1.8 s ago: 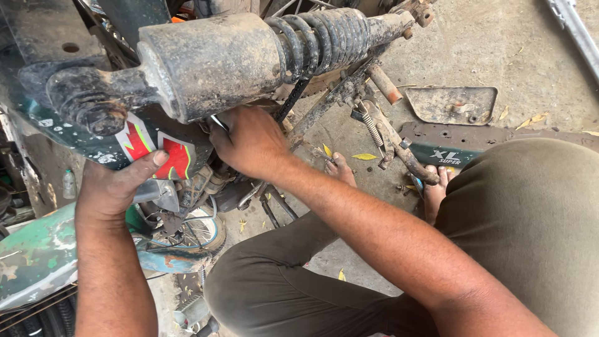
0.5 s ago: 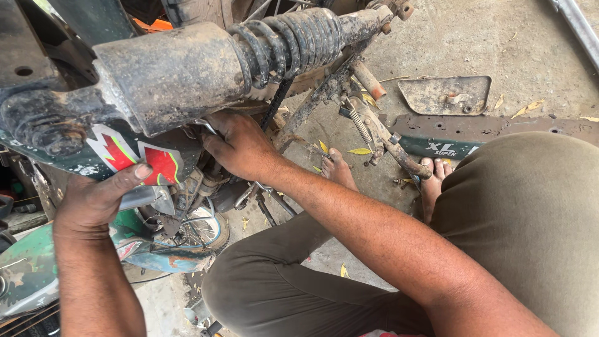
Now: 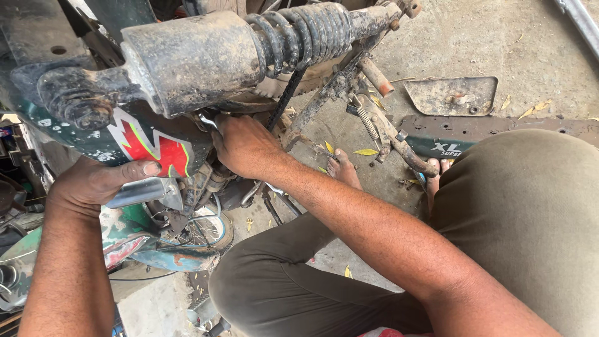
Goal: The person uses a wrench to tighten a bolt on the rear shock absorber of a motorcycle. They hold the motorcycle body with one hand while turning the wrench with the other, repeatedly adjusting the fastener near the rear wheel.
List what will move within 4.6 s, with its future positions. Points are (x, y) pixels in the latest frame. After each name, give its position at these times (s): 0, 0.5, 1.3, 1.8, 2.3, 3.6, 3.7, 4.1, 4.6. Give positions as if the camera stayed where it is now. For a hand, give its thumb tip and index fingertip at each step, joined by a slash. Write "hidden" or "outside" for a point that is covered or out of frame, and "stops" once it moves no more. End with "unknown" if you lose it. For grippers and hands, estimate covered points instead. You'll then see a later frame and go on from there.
silver double-ended ring wrench: (240, 148) (240, 150) (246, 139) (247, 133) (248, 133) (255, 121) (255, 119) (260, 121) (264, 127)
left hand: (152, 167)/(153, 126) (154, 161)/(151, 118) (160, 159)/(158, 124) (161, 154)/(157, 117) (164, 154)/(163, 122) (185, 132)/(183, 104) (185, 132)/(184, 103) (187, 132)/(191, 106) (190, 132)/(189, 102)
right hand: (214, 134)/(222, 134) (215, 134)/(224, 132) (230, 132)/(232, 127) (233, 129)/(236, 129) (231, 126)/(234, 120) (228, 112)/(236, 103) (229, 112)/(237, 106) (228, 109)/(239, 105) (229, 113)/(241, 110)

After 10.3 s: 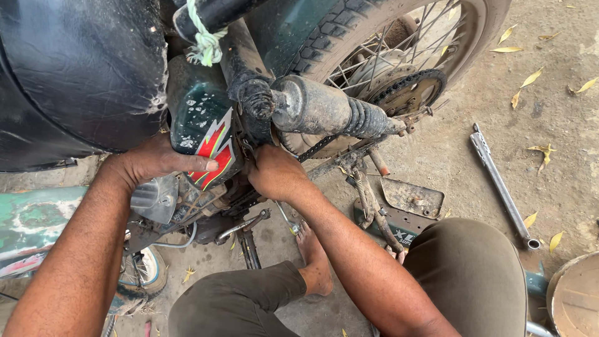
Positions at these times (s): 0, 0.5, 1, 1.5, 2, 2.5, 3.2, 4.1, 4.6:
silver double-ended ring wrench: (272, 192) (269, 182) (275, 186) (269, 182) (262, 179) (274, 186) (270, 185) (276, 190) (271, 180)
left hand: (210, 169)/(212, 143) (209, 170)/(205, 141) (209, 171)/(212, 146) (211, 171)/(210, 144) (210, 170)/(210, 142) (208, 170)/(210, 136) (211, 172)/(212, 139) (217, 172)/(218, 134) (220, 168)/(224, 120)

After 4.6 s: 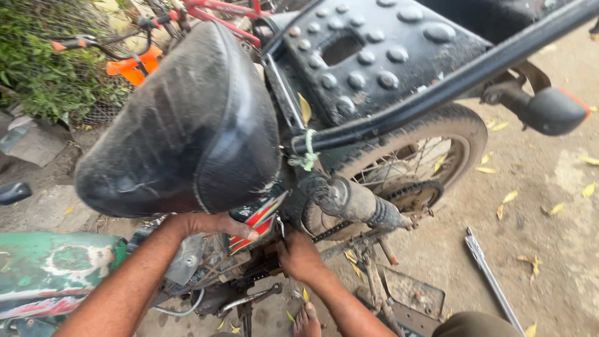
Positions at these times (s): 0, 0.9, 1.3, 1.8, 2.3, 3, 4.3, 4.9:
silver double-ended ring wrench: (287, 257) (292, 255) (294, 252) (288, 247) (301, 259) (277, 254) (292, 240) (302, 266)
left hand: (254, 240)/(259, 198) (258, 230)/(262, 215) (258, 230)/(266, 213) (260, 229)/(261, 213) (259, 229)/(264, 216) (253, 228)/(262, 202) (248, 228)/(256, 199) (253, 230)/(258, 196)
right hand: (278, 240)/(283, 233) (278, 232)/(277, 232) (276, 234)/(273, 238) (275, 227)/(279, 219) (278, 232)/(272, 236) (261, 242)/(270, 240) (273, 221)/(276, 226) (275, 220)/(274, 231)

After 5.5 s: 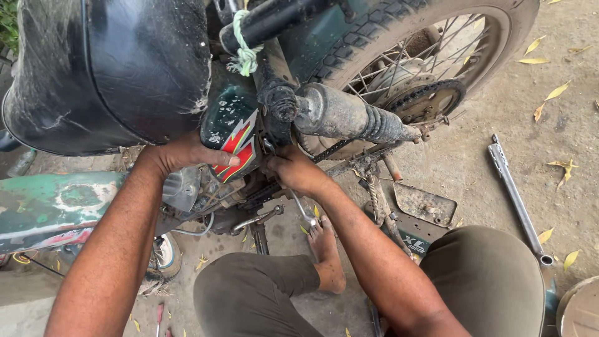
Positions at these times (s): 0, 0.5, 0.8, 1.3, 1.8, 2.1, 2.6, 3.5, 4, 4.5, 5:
silver double-ended ring wrench: (291, 189) (283, 180) (290, 186) (292, 186) (294, 186) (284, 176) (291, 183) (296, 185) (292, 187) (294, 188) (284, 185)
left hand: (234, 164)/(243, 138) (237, 166)/(239, 132) (238, 169)/(240, 131) (238, 168)/(241, 132) (240, 168)/(238, 127) (240, 167)/(242, 127) (240, 168)/(241, 126) (240, 168)/(241, 126) (240, 169)/(241, 130) (241, 169)/(239, 127) (240, 165)/(244, 129)
right hand: (268, 160)/(265, 168) (272, 163)/(277, 155) (270, 164)/(276, 167) (275, 161)/(277, 167) (274, 162)/(272, 167) (277, 163)/(282, 157) (271, 161)/(279, 162) (275, 163)/(273, 170) (271, 163)/(277, 169) (273, 163)/(279, 174) (275, 164)/(281, 168)

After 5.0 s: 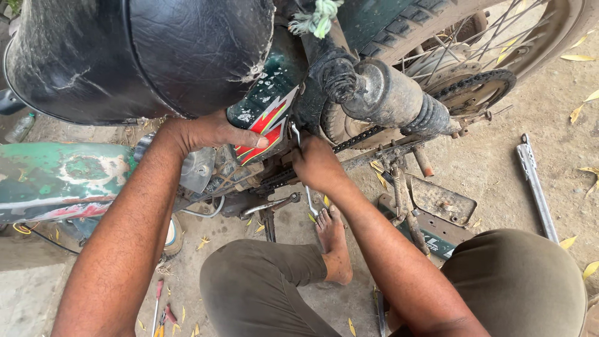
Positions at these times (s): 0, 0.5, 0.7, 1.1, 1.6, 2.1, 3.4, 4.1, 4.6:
left hand: (265, 148)/(268, 108) (264, 149)/(265, 110) (264, 149)/(267, 107) (262, 150)/(266, 110) (259, 146)/(265, 119) (256, 150)/(262, 114) (257, 147)/(265, 119) stops
right hand: (295, 149)/(300, 153) (292, 149)/(295, 140) (297, 156)/(295, 162) (291, 151)/(300, 140) (294, 148)/(293, 155) (295, 156)/(303, 142) (290, 146)/(297, 151) (293, 160)/(298, 153) (296, 154)/(297, 162)

